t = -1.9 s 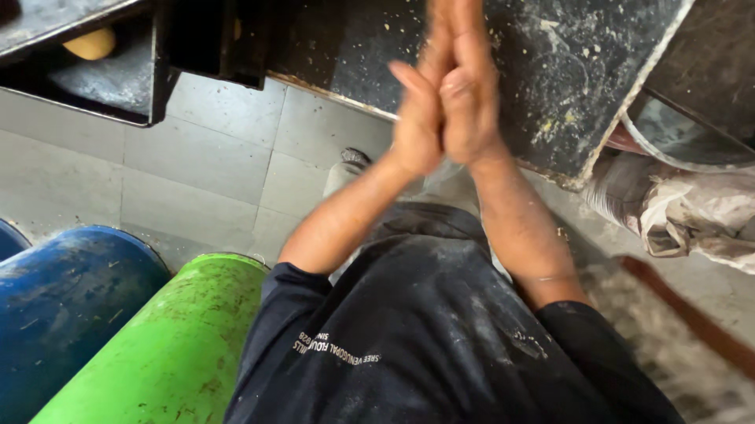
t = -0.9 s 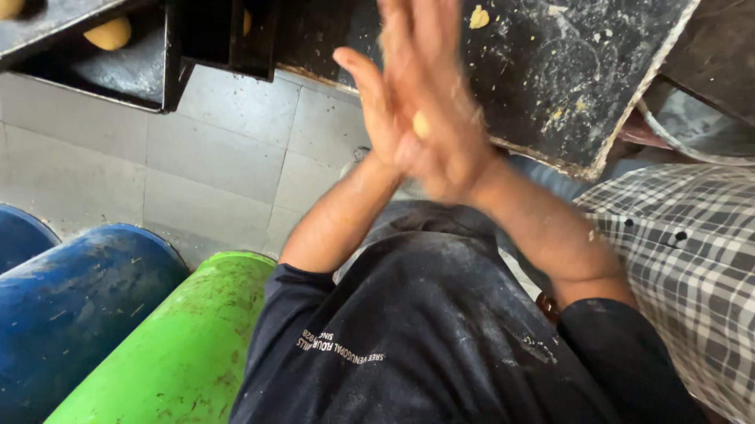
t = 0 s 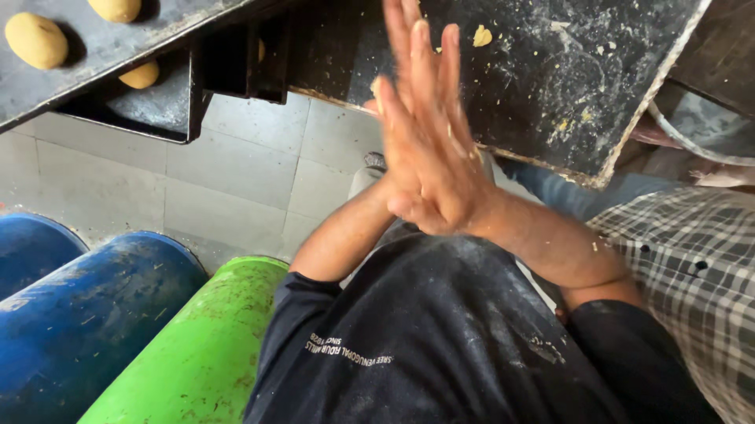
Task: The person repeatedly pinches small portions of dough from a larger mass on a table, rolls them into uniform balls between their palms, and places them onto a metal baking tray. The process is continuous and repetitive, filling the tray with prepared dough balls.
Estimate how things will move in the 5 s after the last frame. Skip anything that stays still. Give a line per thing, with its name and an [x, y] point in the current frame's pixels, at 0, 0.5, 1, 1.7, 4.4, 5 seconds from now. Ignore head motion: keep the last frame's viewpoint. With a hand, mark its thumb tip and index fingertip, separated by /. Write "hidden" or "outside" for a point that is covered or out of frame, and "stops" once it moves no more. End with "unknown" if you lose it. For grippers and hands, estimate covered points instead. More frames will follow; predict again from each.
yellow dough ball: [447, 125] [433, 130] [513, 87] [250, 64] hidden hidden
left hand: [393, 110]/[401, 17] [390, 149]/[395, 11] [481, 58]/outside [203, 88]/outside unknown
right hand: [425, 139]/[441, 17] [417, 185]/[425, 16] [476, 77]/outside [269, 108]/outside outside outside

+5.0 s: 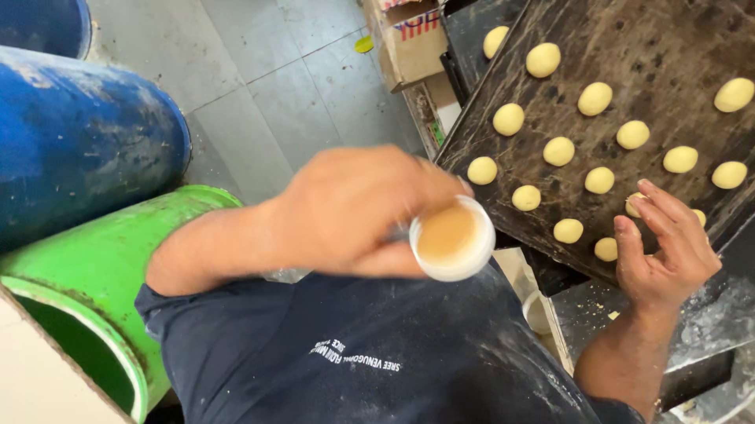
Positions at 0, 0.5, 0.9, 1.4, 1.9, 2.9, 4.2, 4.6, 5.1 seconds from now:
small paper tea cup: [452, 238] [543, 414] outside [524, 186] outside hidden hidden hidden hidden
left hand: [447, 260]/[459, 197] [490, 392]/[534, 390] [463, 393]/[504, 380] [502, 204]/[536, 126] outside unknown
right hand: [618, 212]/[636, 204] [611, 218]/[628, 209] [606, 225]/[626, 217] [606, 243]/[630, 234] [603, 283]/[622, 280] [627, 302]/[669, 306] [659, 390]/[653, 350] outside/[694, 367] outside/[707, 383]

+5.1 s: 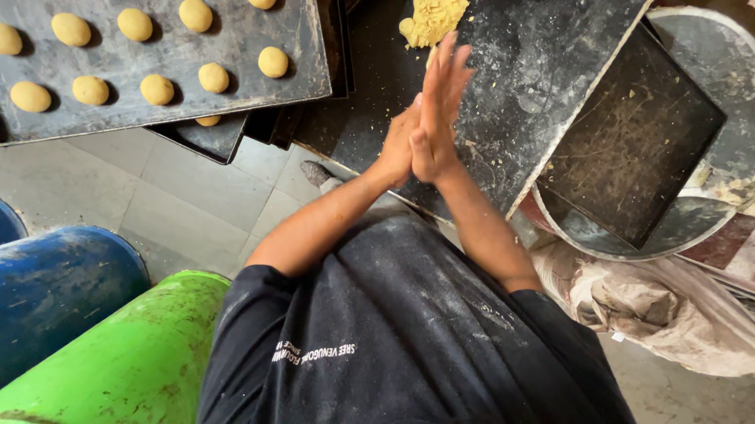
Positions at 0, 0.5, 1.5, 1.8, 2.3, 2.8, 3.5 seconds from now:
yellow dough ball: hidden hidden hidden hidden [403, 147] [294, 123] [127, 88]
left hand: [415, 93]/[434, 88] [398, 97]/[409, 113] [407, 92]/[428, 50] [403, 106]/[418, 47] [405, 114]/[376, 30] [286, 99]/[240, 16] [90, 65]/outside
right hand: [422, 136]/[427, 62] [406, 138]/[403, 130] [451, 120]/[446, 28] [433, 133]/[438, 34] [398, 159]/[397, 36] [262, 156]/outside [63, 89]/outside

